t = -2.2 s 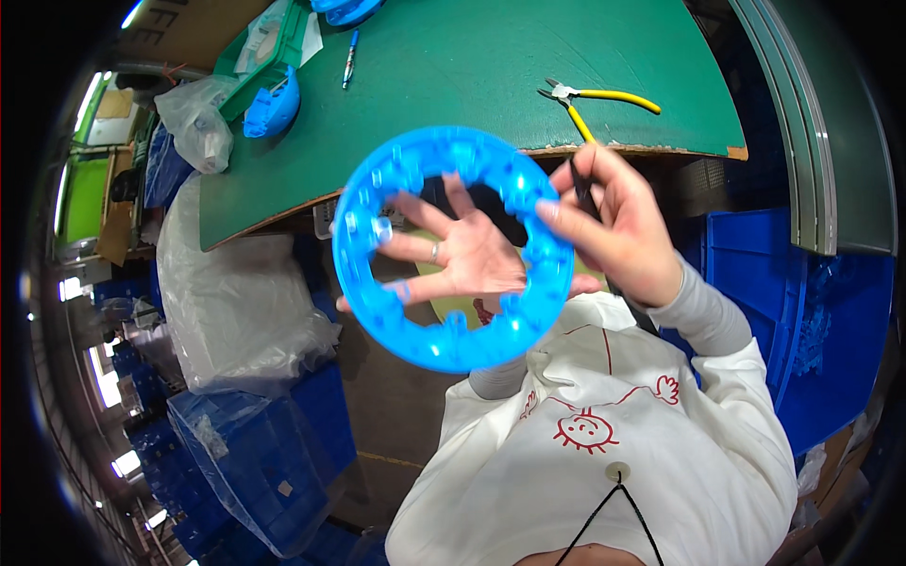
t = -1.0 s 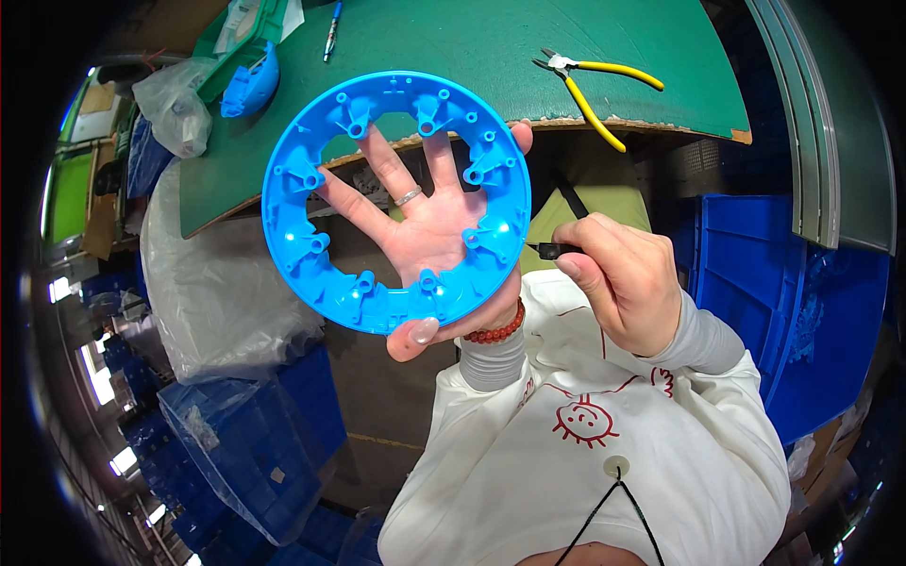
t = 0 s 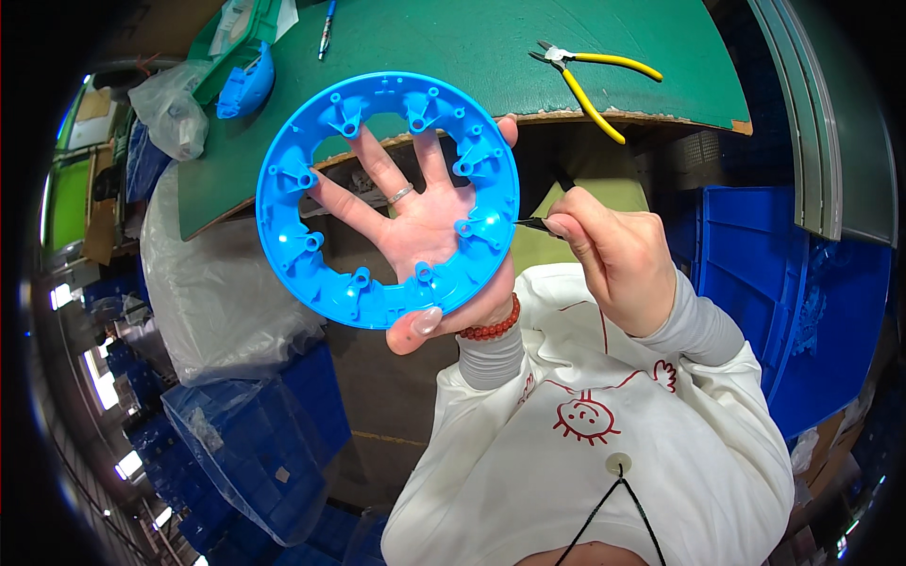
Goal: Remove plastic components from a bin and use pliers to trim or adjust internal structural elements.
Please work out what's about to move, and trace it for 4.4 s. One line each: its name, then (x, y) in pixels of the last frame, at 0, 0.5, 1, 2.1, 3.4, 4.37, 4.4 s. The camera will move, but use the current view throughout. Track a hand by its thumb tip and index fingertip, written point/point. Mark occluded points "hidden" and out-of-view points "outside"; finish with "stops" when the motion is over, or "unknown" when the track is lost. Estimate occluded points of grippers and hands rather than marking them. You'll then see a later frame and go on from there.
blue plastic ring: (388, 201) (405, 157) (414, 145) (368, 79) stops
blue plastic ring: hidden hidden outside (483, 96) (477, 183) (503, 165) (506, 168)
black craft knife: (544, 226) (548, 213) (539, 181) (624, 101) (609, 216) (634, 168) (624, 164)
left hand: (433, 336)/(299, 166) (426, 230)/(348, 123) (419, 227)/(372, 105) (378, 231)/(392, 55) (386, 348)/(344, 129) (455, 262)/(401, 110) (459, 269)/(403, 112)
right hand: (549, 221)/(568, 224) (533, 182)/(545, 222) (511, 205)/(497, 185) (587, 4)/(546, 43) (608, 227)/(614, 217) (635, 174)/(624, 171) (624, 172)/(617, 159)

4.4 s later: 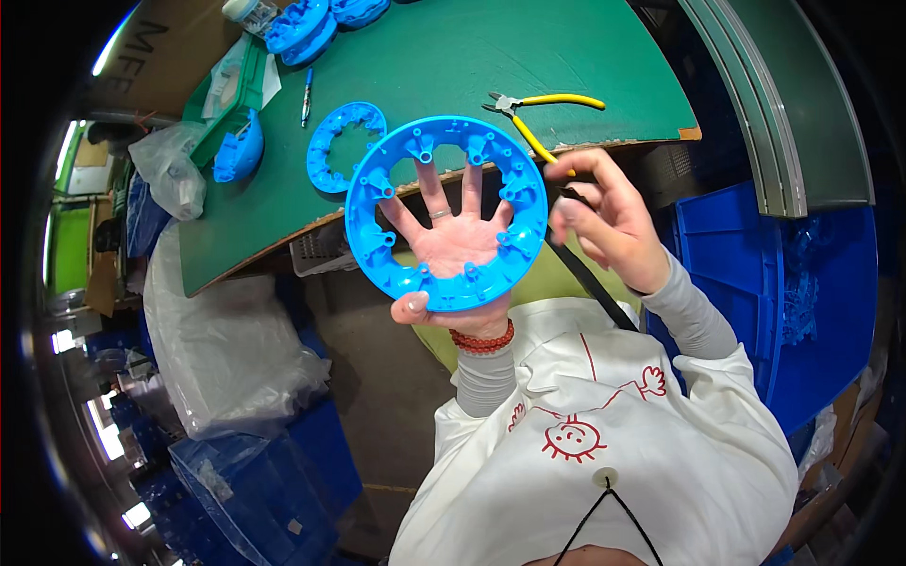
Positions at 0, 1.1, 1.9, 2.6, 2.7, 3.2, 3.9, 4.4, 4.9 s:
blue plastic ring: (347, 147) (347, 147) (347, 147) (347, 147) (347, 147) (347, 147) (347, 147) (334, 276) (375, 232)
blue plastic ring: (447, 215) (435, 231) (425, 237) (415, 224) (412, 228) (363, 253) (364, 274) (339, 243) (346, 244)
black craft knife: (569, 194) (551, 272) (540, 261) (546, 235) (532, 245) (476, 253) (478, 69) stops
left hand: (422, 303)/(370, 177) (375, 355)/(355, 186) (372, 353)/(347, 199) (374, 290)/(367, 188) (369, 289)/(371, 192) (331, 309)/(339, 215) (344, 300)/(350, 254) (319, 318)/(329, 244) (336, 305)/(356, 200)
right hand: (562, 201)/(556, 191) (546, 282)/(564, 279) (542, 265)/(549, 258) (519, 245)/(510, 234) (505, 260)/(494, 247) (472, 272)/(448, 266) (428, 103)/(444, 83) (411, 294)/(390, 277) (426, 302)/(344, 189)

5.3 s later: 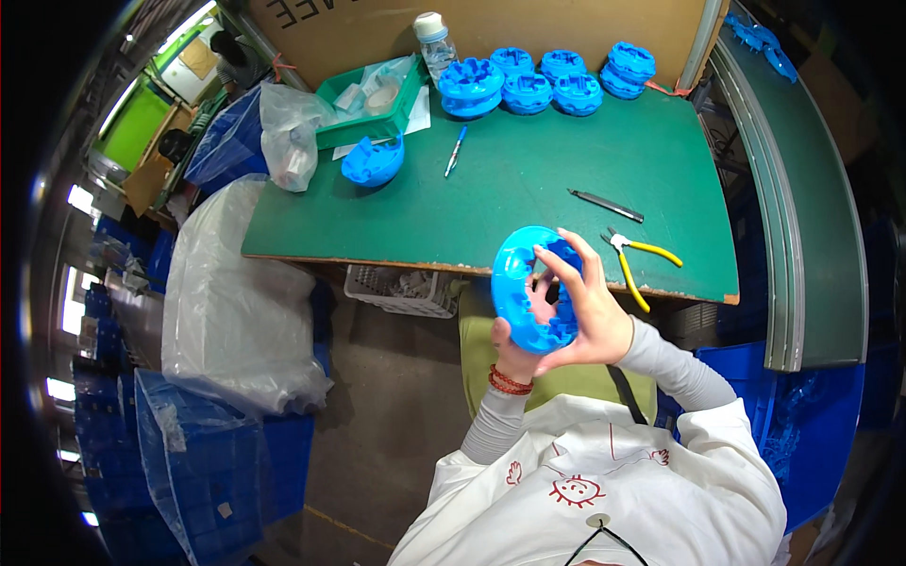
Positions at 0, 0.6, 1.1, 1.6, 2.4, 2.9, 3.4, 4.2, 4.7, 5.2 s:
blue plastic ring: (542, 289) (470, 63) (473, 65) (473, 67) (480, 66) (469, 64) (465, 67) (457, 64) stops
blue plastic ring: (524, 287) (474, 80) (476, 81) (475, 84) (481, 83) (470, 82) (466, 84) (459, 78) stops
left hand: (489, 316)/(524, 244) (428, 63)/(445, 78) (433, 68)/(448, 89) (429, 70)/(447, 89) (427, 81)/(438, 84) (423, 79)/(438, 83) (421, 82)/(438, 79) (722, 234)/(722, 184) (739, 438)/(758, 442) (737, 443)/(753, 442)
right hand: (540, 352)/(551, 242) (499, 41)/(505, 56) (496, 44)/(504, 56) (496, 47)/(503, 58) (513, 63)/(512, 99) (503, 64)/(506, 98) (491, 71)/(497, 91) (871, 365)/(879, 361) (723, 468)/(732, 475) (722, 491)/(734, 486)

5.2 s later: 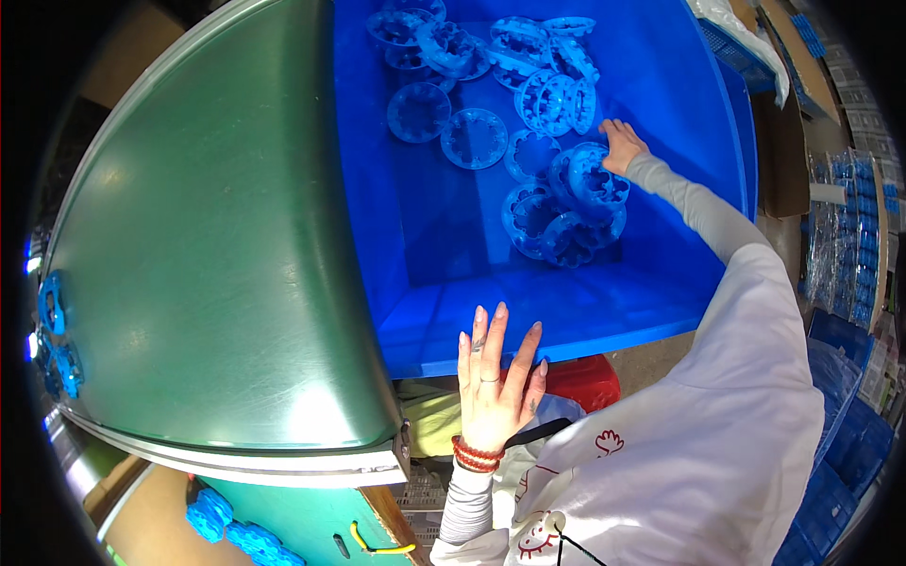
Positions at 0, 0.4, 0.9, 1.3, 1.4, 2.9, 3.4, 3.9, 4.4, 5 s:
bunch of blue plastic rings: (590, 184) (588, 199) (598, 139) (588, 224) (584, 227) outside outside outside stops
left hand: (538, 366)/(536, 330) (546, 360)/(537, 327) (549, 356)/(540, 321) (552, 355)/(540, 322) (550, 356)/(538, 323) outside outside outside (454, 479)/(415, 495) (459, 444)/(437, 435)
right hand: (604, 167)/(595, 136) (593, 195)/(579, 161) (603, 129)/(582, 93) (583, 215)/(559, 189) (584, 217)/(563, 194) outside/(326, 554) outside/(321, 558) outside (579, 189)/(570, 158) (538, 200)/(553, 191)

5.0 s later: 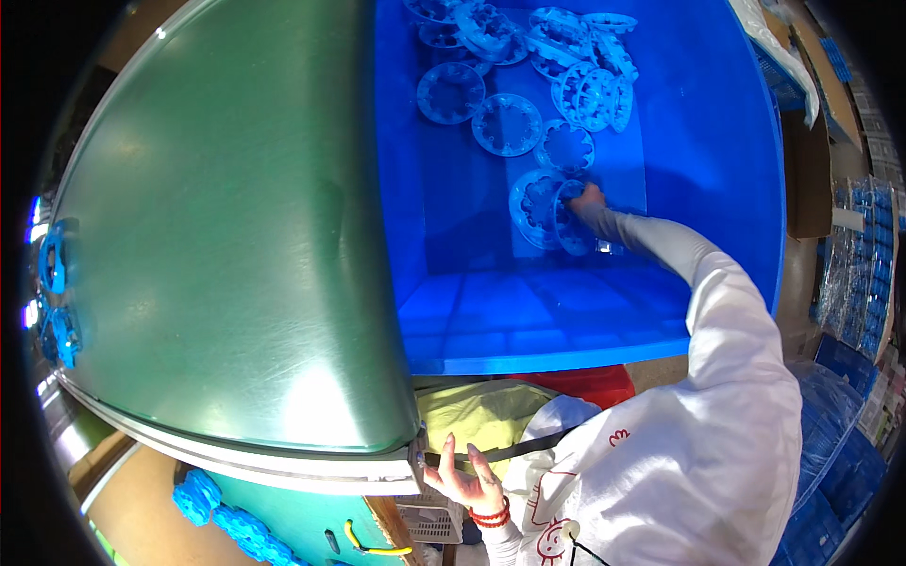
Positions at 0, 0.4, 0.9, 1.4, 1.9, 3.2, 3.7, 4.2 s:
black craft knife: (331, 541) (331, 541) (331, 541) (331, 541) (331, 541) (337, 551) outside outside
bunch of blue plastic rings: (559, 212) (573, 146) (551, 185) (635, 68) (267, 406) (290, 550) stops
left hand: (470, 447)/(448, 438) (479, 444)/(466, 431) (489, 463)/(479, 454) (472, 494)/(458, 492) (475, 542)/(463, 551) outside outside outside
right hand: (564, 195)/(580, 187) (585, 149)/(601, 149) (578, 163)/(589, 157) (651, 95)/(648, 90) (264, 400)/(261, 386) (344, 552)/(328, 553) outside outside

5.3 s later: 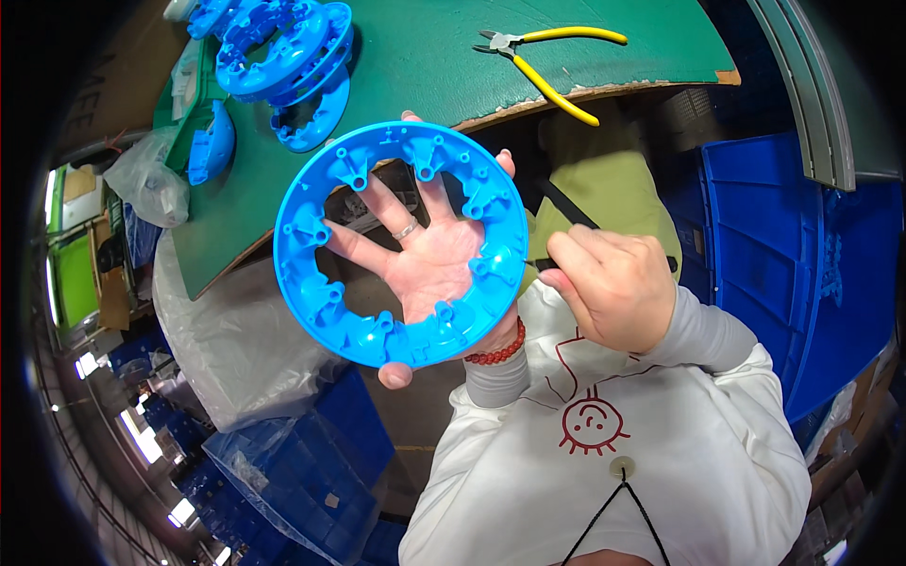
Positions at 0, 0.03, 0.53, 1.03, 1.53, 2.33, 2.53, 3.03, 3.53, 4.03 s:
black craft knife: (595, 263) (595, 262) (562, 269) (551, 203) (534, 133) (536, 289) (533, 289) (529, 286) (524, 285) (521, 266)
blue plastic ring: (401, 245) (402, 242) (407, 249) (422, 215) (425, 220) (404, 233) (404, 232) (405, 245) (399, 241) (410, 226)
left hand: (380, 394)/(303, 223) (376, 393)/(305, 221) (373, 394)/(304, 219) (398, 346)/(332, 184) (363, 352)/(383, 170) (381, 383)/(320, 203) (388, 382)/(318, 209) (433, 372)/(310, 224) (407, 362)/(312, 215) (417, 330)/(333, 197)
right hand: (545, 280)/(568, 267) (545, 279)/(567, 266) (553, 274)/(563, 269) (551, 295)/(570, 312) (507, 155)/(484, 114) (530, 300)/(551, 293) (535, 296)/(548, 292) (533, 290)/(551, 289) (536, 286)/(536, 284) (526, 273)/(532, 272)

